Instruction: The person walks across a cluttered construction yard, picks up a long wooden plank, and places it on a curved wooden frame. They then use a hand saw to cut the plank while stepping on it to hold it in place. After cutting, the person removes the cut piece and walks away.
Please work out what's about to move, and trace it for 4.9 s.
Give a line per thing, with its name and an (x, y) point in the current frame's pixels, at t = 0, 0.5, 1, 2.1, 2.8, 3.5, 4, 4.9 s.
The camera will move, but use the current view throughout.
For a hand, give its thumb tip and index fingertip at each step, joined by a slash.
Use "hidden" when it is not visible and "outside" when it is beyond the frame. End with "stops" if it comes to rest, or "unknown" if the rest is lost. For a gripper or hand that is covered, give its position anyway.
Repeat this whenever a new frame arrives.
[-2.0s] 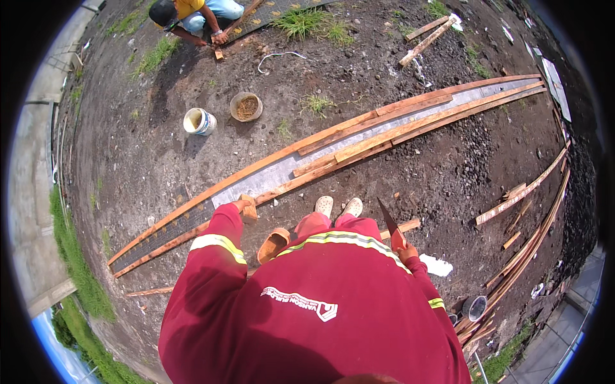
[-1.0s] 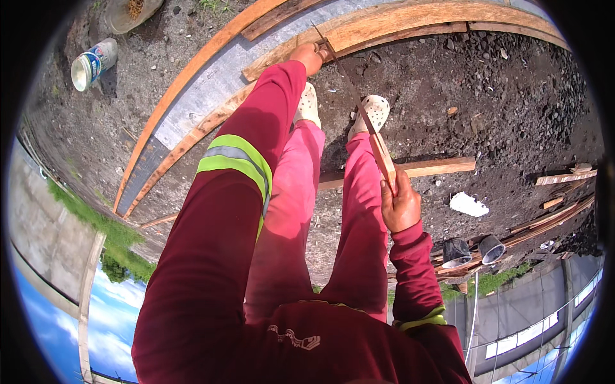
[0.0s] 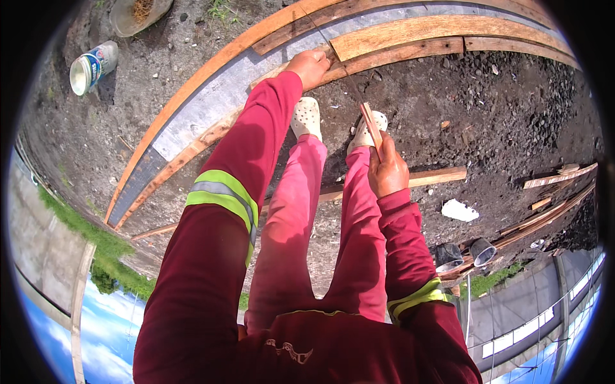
hand saw with orange handle: (364, 108) (364, 119) (365, 121) (356, 96) (377, 136) (400, 184) (396, 237) (400, 218)
long light-orange wooden plank: (447, 26) (441, 11) (456, 41) (437, 31) (445, 29) (445, 29) (487, 24) (495, 24)
left hand: (329, 58)/(321, 63) (323, 49)/(317, 55) (335, 79)/(328, 85) (327, 64)/(318, 70) (307, 98)/(301, 99) (301, 117)/(284, 96) (346, 61)/(337, 38) (338, 49)/(330, 45)
right hand: (374, 152)/(383, 134) (374, 162)/(382, 145) (369, 143)/(377, 125) (368, 128)/(372, 112) (387, 162)/(391, 147) (413, 220)/(417, 207) (392, 263)/(398, 256) (395, 254)/(400, 249)

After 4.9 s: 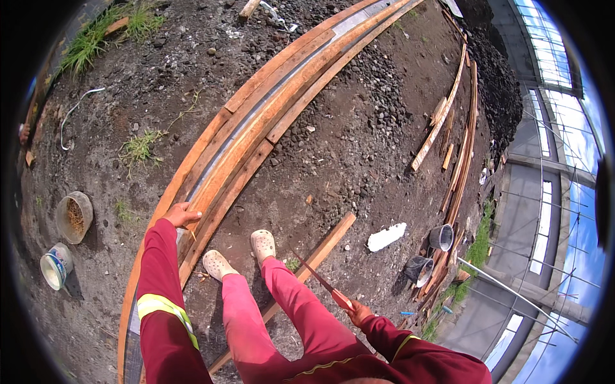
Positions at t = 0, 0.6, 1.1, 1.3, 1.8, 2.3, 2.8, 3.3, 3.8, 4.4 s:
hand saw with orange handle: (329, 286) (323, 292) (328, 289) (329, 282) (350, 291) (392, 216) (422, 175) (425, 162) (465, 106) (466, 84)
long light-orange wooden plank: (288, 94) (259, 101) (292, 39) stops
left hand: (199, 215)/(195, 213) (190, 207)/(176, 191) (195, 247)/(176, 231) (209, 296)/(190, 285) (170, 313)/(156, 306) (208, 238)/(188, 233) (264, 112)/(236, 111) (402, 5)/(391, 1) (419, 6)/(408, 2) outside
right hand: (346, 310)/(348, 304) (340, 314)/(342, 309) (343, 311)/(344, 304) (345, 307)/(346, 300) (358, 317)/(360, 310) (396, 245)/(395, 241) (424, 195)/(423, 195) (424, 169)/(421, 175) (469, 106)/(465, 112) (461, 76)/(461, 83)

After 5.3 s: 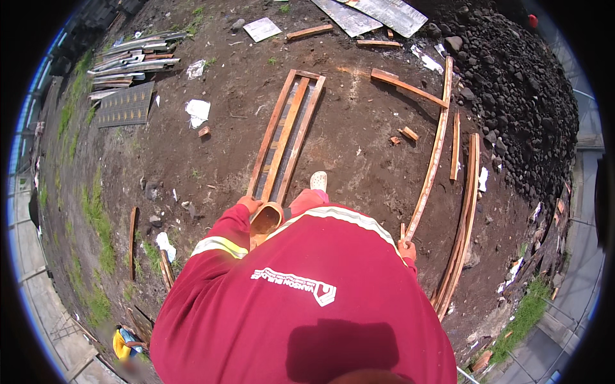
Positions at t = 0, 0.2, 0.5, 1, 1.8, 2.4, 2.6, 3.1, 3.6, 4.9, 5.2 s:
hand saw with orange handle: (403, 233) (409, 205) (419, 147) (421, 68) (352, 47) (348, 48) (346, 48) (345, 47) (366, 42) (342, 34) (362, 32)
long light-orange wooden plank: (282, 146) (282, 146) (282, 146) (282, 146) (282, 203) (285, 209) (285, 208) (286, 204) (265, 216) stops
left hand: (262, 201)/(254, 203) (269, 156)/(261, 158) (273, 136)/(265, 141) (287, 128)/(276, 134) (306, 110)/(293, 108) (300, 113)/(297, 113) (301, 110)/(297, 110) (304, 109)/(294, 107) (334, 100)/(321, 110) (363, 154)/(363, 161) (350, 161)/(351, 168)
right hand: (399, 241)/(405, 243) (392, 246)/(398, 249) (410, 201)/(415, 205) (424, 74)/(428, 78) (364, 45)/(365, 47) (358, 42)/(360, 45) (356, 41)/(358, 45) (356, 43)/(357, 44) (378, 43)/(378, 43) (359, 27)/(361, 27) (373, 29)/(378, 32)

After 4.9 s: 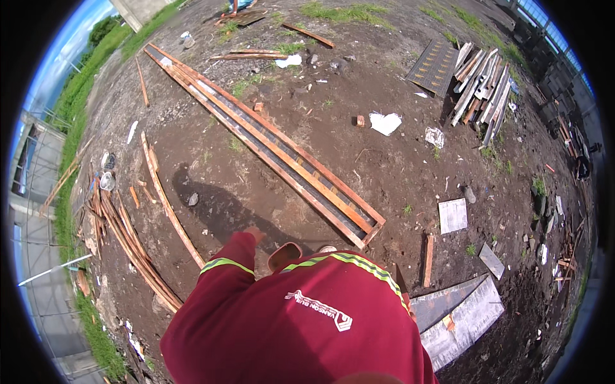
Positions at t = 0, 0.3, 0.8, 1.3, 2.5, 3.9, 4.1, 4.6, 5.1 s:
hand saw with orange handle: (402, 286) (392, 306) (360, 327) (438, 318) hidden hidden hidden hidden hidden
left hand: (260, 237)/(256, 236) (261, 224)/(256, 223) (300, 194)/(295, 195) (332, 234)/(324, 232) (277, 267)/(270, 267) (312, 271)/(304, 270) (331, 285)/(321, 281) (308, 280)/(300, 281) (260, 284)/(257, 283)
right hand: (402, 307)/(403, 311) (390, 319)/(386, 324) (370, 336)/(362, 337) (429, 325)/(434, 323) (411, 280)/(412, 280) (413, 263)/(414, 263) (417, 256)/(417, 255) (411, 267)/(413, 266) (398, 246)/(398, 245)

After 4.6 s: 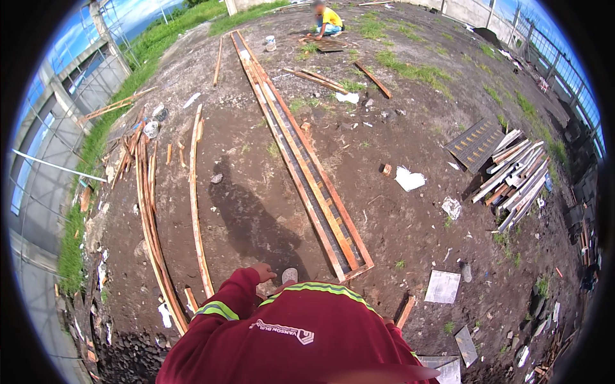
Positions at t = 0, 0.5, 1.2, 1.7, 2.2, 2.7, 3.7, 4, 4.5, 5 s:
left hand: (276, 277)/(269, 275) (235, 265)/(233, 264) (235, 284)/(233, 285) (253, 326)/(252, 327) (239, 293)/(241, 292) (223, 277)/(225, 273) (262, 254)/(257, 253) (282, 254)/(278, 252) (310, 127)/(293, 106) (328, 197)/(324, 199)
right hand: (379, 315)/(382, 315) (371, 283)/(373, 284) (356, 202)/(352, 201) (398, 293)/(400, 294) (380, 303)/(382, 305) (357, 284)/(359, 288) (372, 321)/(371, 324) (380, 334)/(377, 336) (365, 343)/(362, 346) (339, 348)/(333, 350)

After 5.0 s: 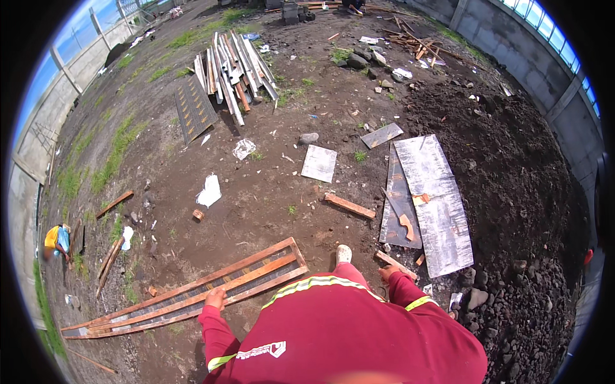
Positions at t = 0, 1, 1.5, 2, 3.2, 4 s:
left hand: (221, 289)/(222, 292) (265, 267)/(263, 272) (249, 203)/(248, 210) (253, 165)/(251, 170) (301, 217)/(304, 229) (287, 263)/(290, 266)
right hand: (377, 270)/(380, 274) (380, 216)/(381, 222) (379, 197)/(381, 204) (374, 180)/(377, 188) (346, 122)/(347, 125) (283, 140)/(285, 142)

